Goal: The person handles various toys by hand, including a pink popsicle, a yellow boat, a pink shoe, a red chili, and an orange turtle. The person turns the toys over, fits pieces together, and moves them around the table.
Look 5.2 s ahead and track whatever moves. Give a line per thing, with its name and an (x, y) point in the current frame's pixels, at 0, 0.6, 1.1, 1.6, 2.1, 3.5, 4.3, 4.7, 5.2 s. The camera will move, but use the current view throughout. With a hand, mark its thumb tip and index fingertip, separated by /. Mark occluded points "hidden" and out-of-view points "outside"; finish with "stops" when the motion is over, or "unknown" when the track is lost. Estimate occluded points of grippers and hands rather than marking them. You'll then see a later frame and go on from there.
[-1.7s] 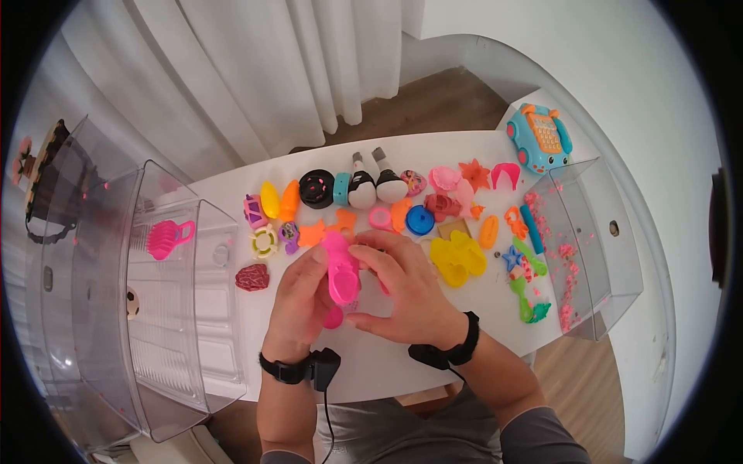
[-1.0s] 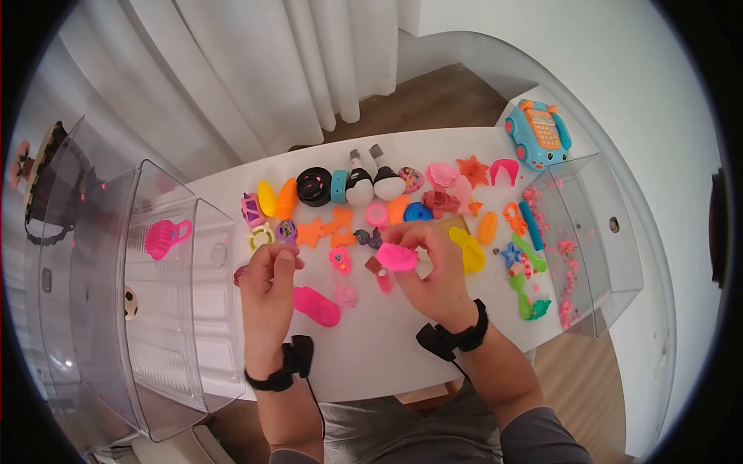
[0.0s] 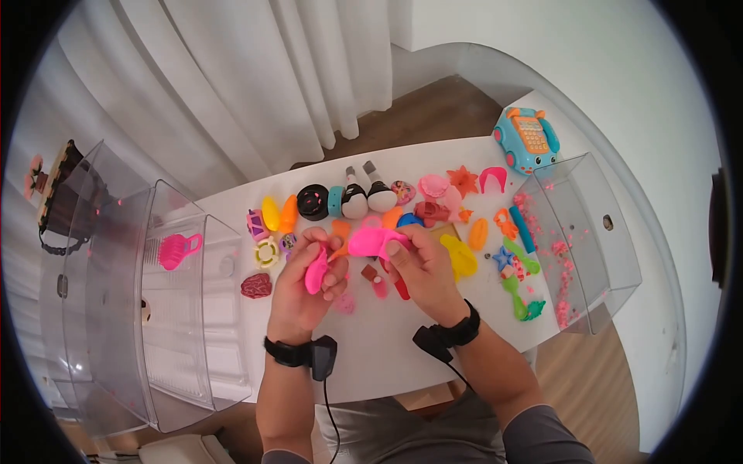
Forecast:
pink toy shoe: (376, 242) (362, 291) (363, 282) (395, 243) (374, 269) (370, 275) (369, 272) (382, 261) (374, 257)
pink toy shoe: (317, 269) (344, 276) (352, 264) (325, 263) (350, 270) (343, 270) (338, 259) (365, 269) (354, 258)
left hand: (313, 244)/(325, 235) (338, 252)/(368, 241) (343, 254)/(368, 248) (313, 249)/(344, 238) (378, 281)/(366, 246) (348, 261)/(353, 250) (347, 256)/(346, 252) (352, 260)/(361, 259) (352, 254)/(349, 247)
right hand: (388, 248)/(389, 243) (370, 287)/(364, 266) (363, 280)/(369, 249) (404, 239)/(412, 234) (382, 250)/(380, 259) (381, 257)/(376, 253) (381, 265)/(387, 259) (392, 246)/(397, 243) (380, 262)/(377, 257)

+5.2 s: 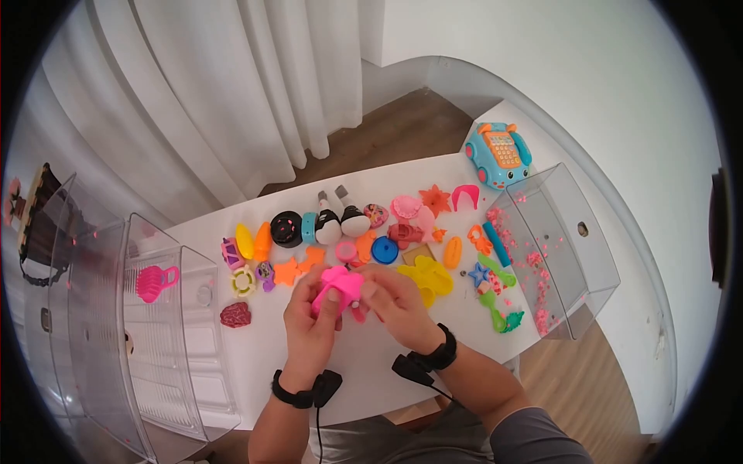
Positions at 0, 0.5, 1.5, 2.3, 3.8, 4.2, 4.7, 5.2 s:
pink toy shoe: (351, 285) (358, 290) (344, 306) (348, 302) (345, 306) (347, 306) (345, 310) (355, 295)
pink toy shoe: (332, 290) (323, 292) (335, 297) (337, 303) (336, 301) (332, 302) (333, 310) (316, 298)
left hand: (329, 284)/(326, 276) (311, 284)/(313, 275) (337, 295)/(337, 291) (332, 292)/(338, 291) (329, 288)/(335, 287) (319, 285)/(329, 286) (335, 289)/(336, 288) (299, 280)/(314, 281)
right hand: (358, 290)/(354, 284) (366, 278)/(369, 284) (348, 293)/(354, 289) (353, 293)/(355, 296) (348, 293)/(358, 295) (357, 285)/(361, 292) (345, 296)/(352, 293) (366, 277)/(366, 281)

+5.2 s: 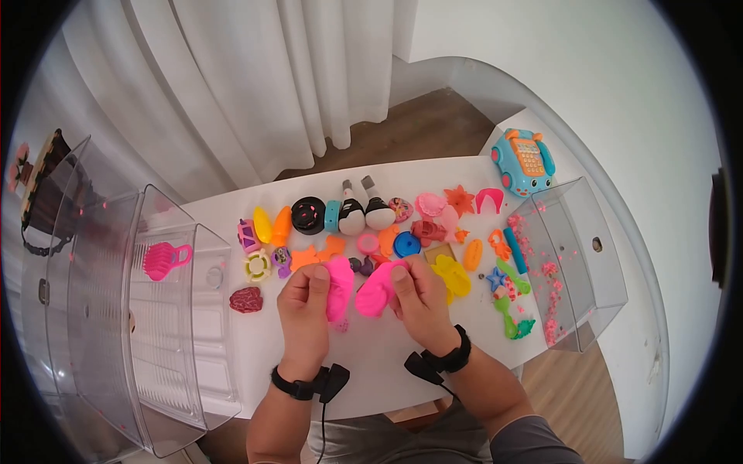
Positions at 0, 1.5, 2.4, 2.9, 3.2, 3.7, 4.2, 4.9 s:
pink toy shoe: (378, 289) (367, 295) (367, 298) (373, 299) (364, 295) (378, 292) (367, 301) (375, 308)
pink toy shoe: (338, 289) (344, 289) (328, 286) (359, 302) (346, 291) (349, 292) (348, 298) (364, 290)
left hand: (322, 270)/(336, 272) (325, 272)/(329, 269) (315, 271)/(323, 263) (369, 292)/(369, 283) (360, 289)/(358, 273) (338, 279)/(335, 264) (332, 272)/(354, 260) (359, 300)/(378, 270)
right hand: (392, 272)/(390, 276) (380, 278)/(380, 286) (383, 281)/(384, 290) (382, 280)/(376, 294) (371, 289)/(377, 294) (395, 271)/(395, 286) (389, 275)/(386, 288) (379, 284)/(386, 276)

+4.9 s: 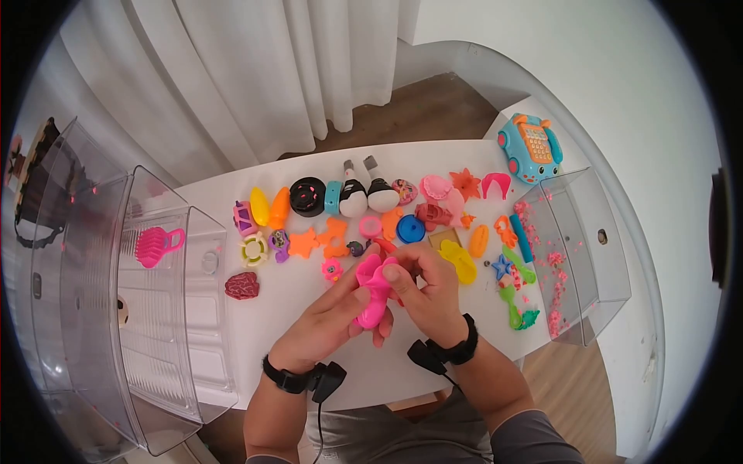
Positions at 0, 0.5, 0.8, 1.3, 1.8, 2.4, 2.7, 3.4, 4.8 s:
pink toy shoe: (378, 296) (353, 268) (351, 263) (354, 257) (355, 262) (355, 262) (360, 268) (385, 273) (294, 263)
pink toy shoe: (367, 276) (337, 260) (335, 258) (333, 252) (330, 254) (333, 259) (339, 263) (342, 261) (284, 274)
left hand: (362, 287)/(381, 255) (341, 269)/(356, 239) (340, 266)/(349, 234) (356, 271)/(345, 229) (342, 283)/(357, 252) (354, 291)/(367, 260) (369, 293)/(363, 256) (373, 295)/(366, 257) (294, 285)/(279, 262)
right hand: (383, 270)/(390, 261) (355, 310)/(360, 271) (357, 304)/(355, 267) (368, 293)/(361, 260) (363, 305)/(359, 266) (361, 309)/(358, 274) (360, 309)/(371, 252) (391, 274)/(397, 258) (388, 263)/(390, 249)

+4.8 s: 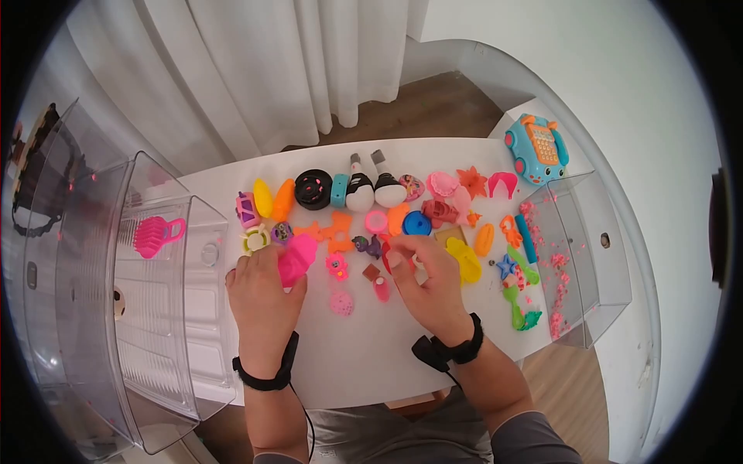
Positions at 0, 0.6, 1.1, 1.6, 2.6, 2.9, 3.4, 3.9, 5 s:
pink toy shoe: (298, 256) (307, 263) (313, 253) (313, 253) (309, 260) (310, 262) (302, 272) (291, 286) (291, 286)
pink toy shoe: (288, 268) (293, 259) (296, 247) (296, 247) (292, 258) (301, 267) (280, 278) stops
small pink animal toy: (337, 266) (337, 266) (337, 266) (345, 270) (371, 272) (368, 276) (376, 271) (369, 276) (360, 290)
left hand: (298, 279)/(283, 255) (302, 277)/(277, 250) (336, 300)/(321, 269) (347, 286)/(335, 254) (300, 261)/(294, 234) (317, 271)/(307, 248) (339, 281)/(333, 236) (373, 295)/(371, 259) (321, 275)/(313, 233)

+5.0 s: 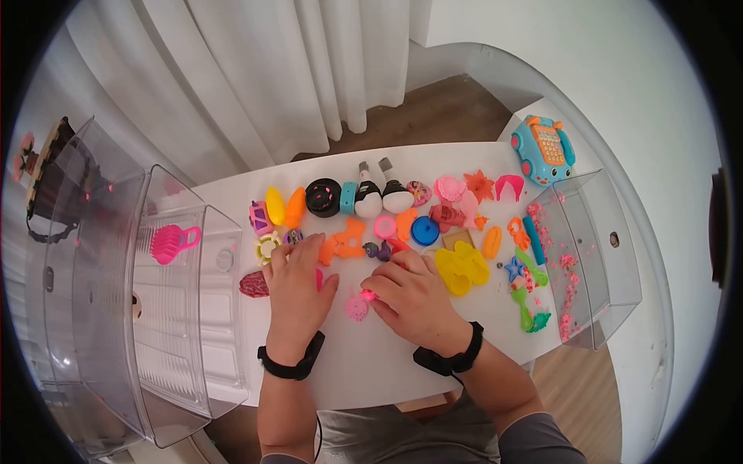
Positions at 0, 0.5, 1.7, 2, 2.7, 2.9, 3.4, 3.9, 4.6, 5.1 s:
orange toy turtle: (327, 248) (328, 258) (364, 266) (371, 280) (370, 266) (367, 271) (355, 263) stops
left hand: (332, 279)/(323, 239) (327, 276)/(322, 238) (359, 272)/(361, 262) (366, 274)/(367, 269) (364, 269)/(363, 262) (364, 272)/(365, 264) (361, 271)/(358, 259) (361, 266)/(361, 264) (358, 268)/(352, 260) (363, 271)/(358, 262)
right hand: (378, 301)/(371, 287) (380, 298)/(374, 276) (376, 302)/(385, 269) (409, 283)/(396, 251) (402, 287)/(391, 276) (406, 278)/(398, 263) (408, 286)/(389, 273) (404, 283)/(389, 259) (407, 284)/(392, 264) (408, 282)/(390, 244)

